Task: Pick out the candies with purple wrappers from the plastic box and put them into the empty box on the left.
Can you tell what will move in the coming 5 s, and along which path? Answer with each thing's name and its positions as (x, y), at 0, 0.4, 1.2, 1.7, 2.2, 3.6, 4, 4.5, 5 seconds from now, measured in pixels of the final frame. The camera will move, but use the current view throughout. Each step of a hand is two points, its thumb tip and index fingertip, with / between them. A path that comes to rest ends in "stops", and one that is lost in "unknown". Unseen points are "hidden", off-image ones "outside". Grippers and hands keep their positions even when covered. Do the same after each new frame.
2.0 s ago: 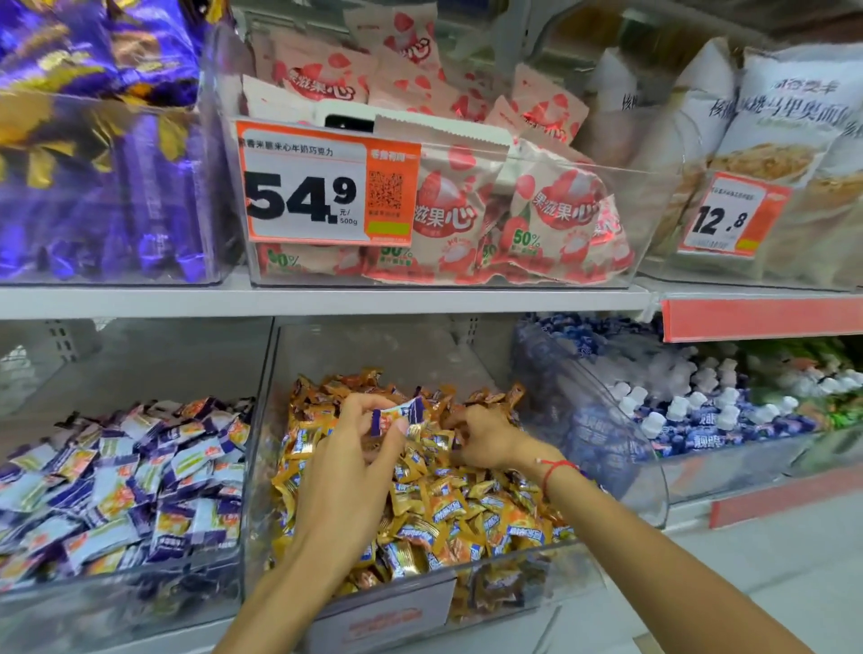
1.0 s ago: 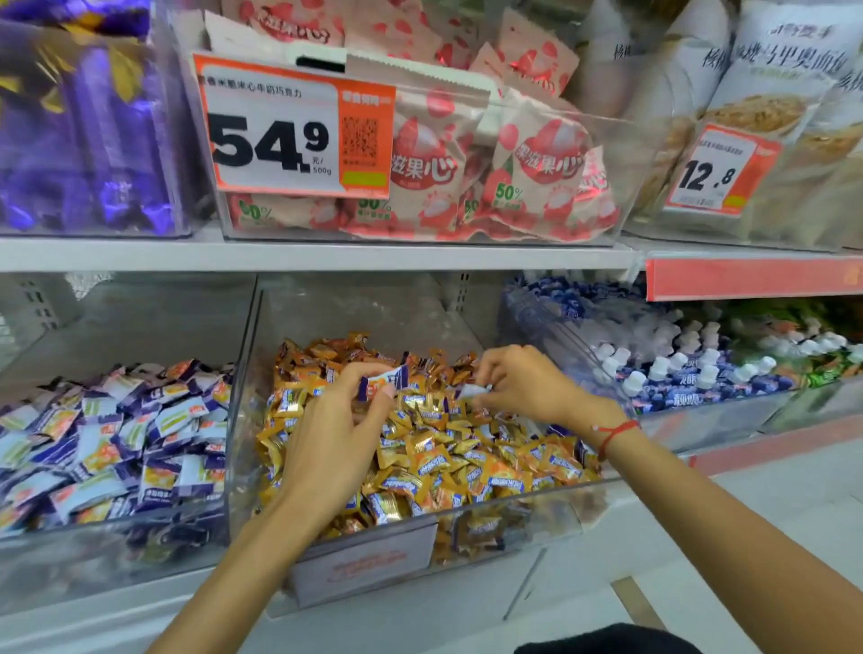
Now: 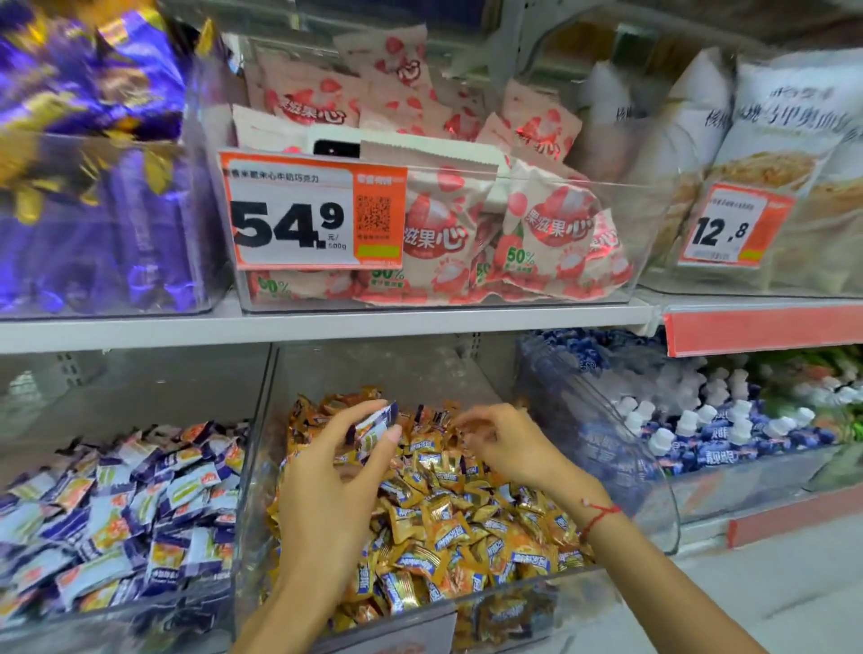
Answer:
purple-wrapped candy: (375, 426) (362, 428) (364, 431) (375, 451) (374, 446) (356, 444) (354, 443) (339, 438) (351, 443)
purple-wrapped candy: hidden hidden (434, 422) (405, 428) (401, 426) (377, 422) (367, 424) hidden hidden
purple-wrapped candy: hidden hidden hidden hidden hidden (455, 427) (395, 426) (371, 415) hidden
purple-wrapped candy: hidden hidden hidden hidden hidden hidden hidden (407, 437) (414, 421)
left hand: (402, 429)/(391, 397) (382, 423)/(378, 409) (387, 427)/(380, 409) (405, 442)/(404, 419) (409, 437)/(398, 430) (378, 423)/(367, 417) (381, 422)/(373, 409) (374, 410)/(352, 408) (385, 424)/(368, 412)
right hand: (464, 433)/(447, 424) (441, 481)/(412, 471) (429, 422)/(437, 426) (409, 435)/(403, 438) (489, 442)/(507, 432) (457, 420)/(453, 417) (406, 416)/(402, 414) (412, 449)/(412, 423) (415, 437)/(419, 410)

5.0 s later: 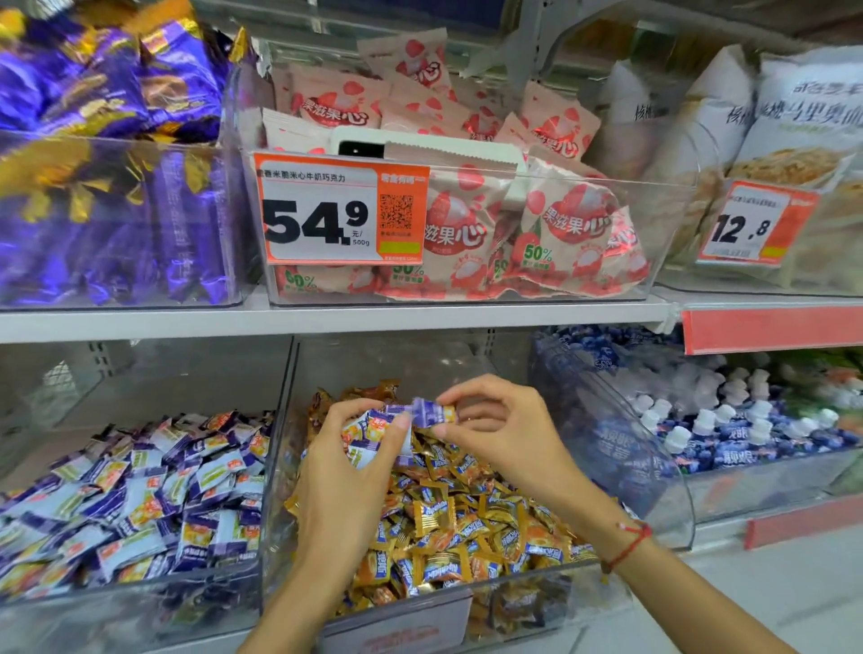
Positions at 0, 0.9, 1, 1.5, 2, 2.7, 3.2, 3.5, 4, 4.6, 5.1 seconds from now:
purple-wrapped candy: (371, 434) (360, 427) (369, 432) (85, 423) hidden hidden hidden hidden hidden hidden hidden
purple-wrapped candy: (431, 414) (396, 418) (407, 426) (140, 419) hidden hidden hidden hidden hidden hidden hidden
purple-wrapped candy: hidden hidden hidden hidden hidden hidden hidden hidden (464, 412) (392, 414) (400, 416)
left hand: (404, 416)/(387, 404) (388, 414)/(380, 394) (404, 418)/(397, 398) (147, 406)/(103, 373) (195, 441)/(190, 405) (435, 459)/(439, 438) (419, 433)/(433, 408) (437, 460)/(448, 447) (442, 425)/(438, 396) (397, 406)/(420, 408) (399, 404)/(407, 407)
right hand: (433, 430)/(436, 404) (366, 481)/(368, 448) (376, 481)/(376, 448) (184, 453)/(170, 401) (263, 465)/(250, 435) (485, 411)/(490, 416) (426, 492)/(401, 443) (514, 425)/(488, 431) (468, 416)/(472, 410) (477, 439)/(474, 434) (481, 400)/(470, 384)

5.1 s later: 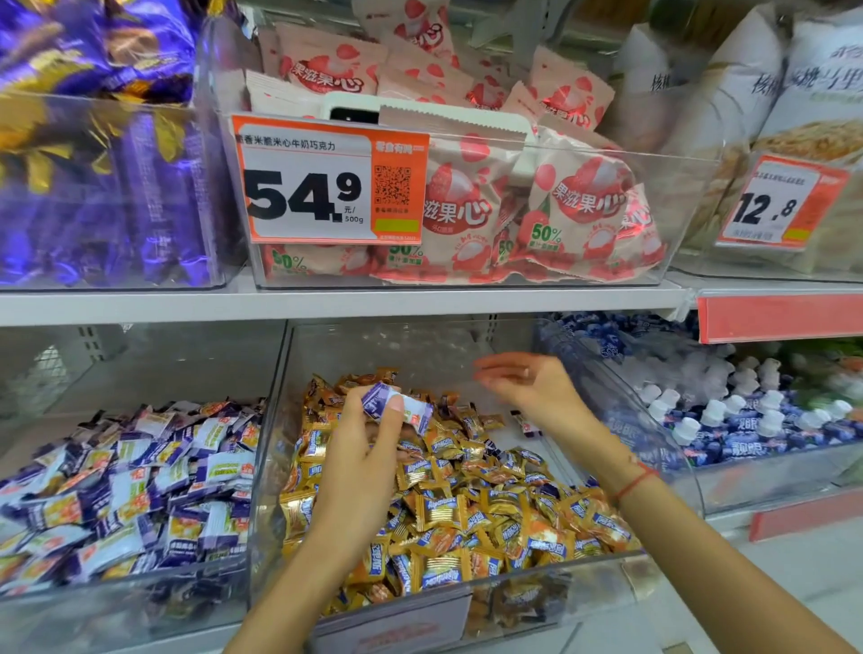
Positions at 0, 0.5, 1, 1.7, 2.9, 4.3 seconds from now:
purple-wrapped candy: (398, 406) (402, 408) (379, 405) (397, 417) (390, 420) (400, 420)
purple-wrapped candy: (526, 423) (472, 412) (409, 398) hidden hidden hidden
left hand: (396, 393)/(405, 396) (400, 393)/(407, 394) (401, 388)/(401, 390) (409, 402)/(406, 392) (405, 399)/(406, 395) (426, 410)/(411, 395)
right hand: (482, 389)/(471, 372) (444, 416)/(451, 409) (415, 405)/(411, 395) (471, 441)/(445, 431) (442, 410)/(429, 404) (505, 434)/(480, 399)

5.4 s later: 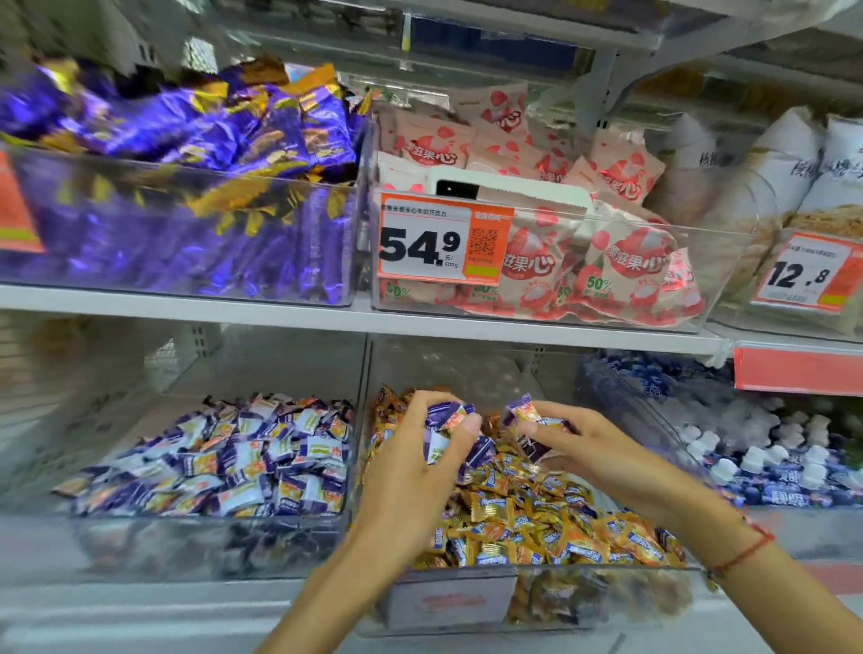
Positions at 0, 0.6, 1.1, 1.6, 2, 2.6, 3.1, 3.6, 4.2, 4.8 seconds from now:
purple-wrapped candy: hidden hidden (632, 508) (632, 508) (620, 479) (711, 439) (707, 439) (720, 440) (709, 434) (710, 440)
left hand: (477, 417)/(468, 406) (251, 415)/(242, 394) (513, 482)/(524, 451) (586, 474)/(593, 465) (627, 484)/(613, 480) (650, 506)/(654, 496) (627, 449)/(626, 440) (612, 529)/(624, 513) (589, 486)/(595, 480) (614, 422)/(619, 421)
right hand: (513, 422)/(498, 403) (294, 439)/(283, 397) (576, 437)/(560, 431) (679, 500)/(641, 453) (664, 488)/(637, 457) (712, 443)/(696, 422) (660, 424)/(672, 419) (707, 420)/(731, 437) (676, 420)/(657, 409) (673, 403)/(672, 444)

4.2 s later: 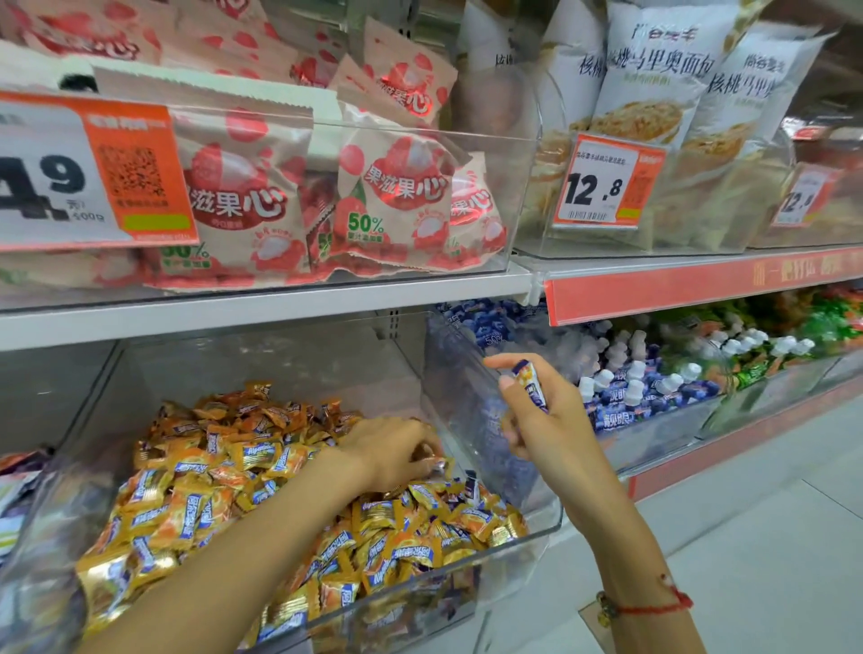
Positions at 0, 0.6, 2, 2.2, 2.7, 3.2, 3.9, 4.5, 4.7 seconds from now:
purple-wrapped candy: (530, 384) (528, 393) (453, 418) (322, 436) hidden hidden hidden hidden hidden
purple-wrapped candy: hidden hidden (403, 396) (272, 414) outside hidden hidden hidden hidden
purple-wrapped candy: hidden hidden hidden hidden hidden hidden hidden (402, 448) (360, 432)
left hand: (440, 458)/(449, 448) (440, 389)/(449, 385) (384, 413)/(391, 392) (193, 481)/(209, 445) outside outside (372, 455)/(374, 439) (347, 465)/(345, 437) (351, 401)/(378, 423)
right hand: (502, 374)/(480, 365) (492, 356)/(496, 404) (400, 393)/(413, 427) (273, 407)/(277, 448) outside (147, 495)/(129, 471) (508, 460)/(486, 440) (388, 459)/(413, 458) (358, 440)/(339, 430)

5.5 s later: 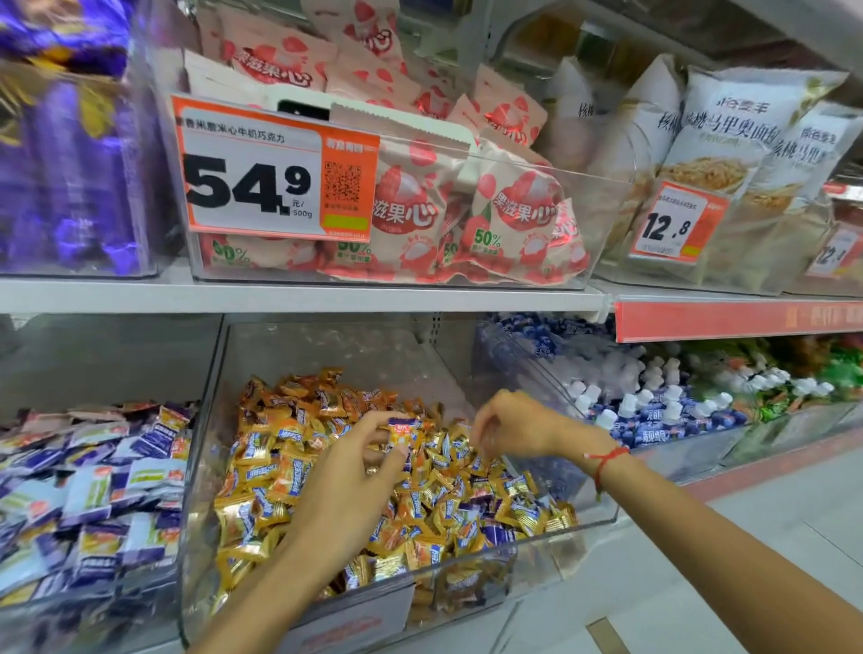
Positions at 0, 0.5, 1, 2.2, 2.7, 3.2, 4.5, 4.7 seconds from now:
purple-wrapped candy: (402, 434) (397, 429) (396, 426) (571, 408) (563, 419) (559, 415) (533, 418) (558, 404)
left hand: (406, 435)/(410, 404) (401, 424)/(394, 402) (409, 405)/(414, 397) (474, 471)/(482, 451) (479, 453)/(477, 435) (522, 421)/(513, 421) (500, 420)/(482, 381) (500, 429)/(493, 389)
right hand: (486, 451)/(469, 445) (458, 406)/(447, 401) (435, 404)/(418, 405) (563, 379)/(554, 380) (530, 385)/(536, 392) (518, 383)/(516, 393) (490, 392)/(489, 422) (527, 384)/(541, 421)

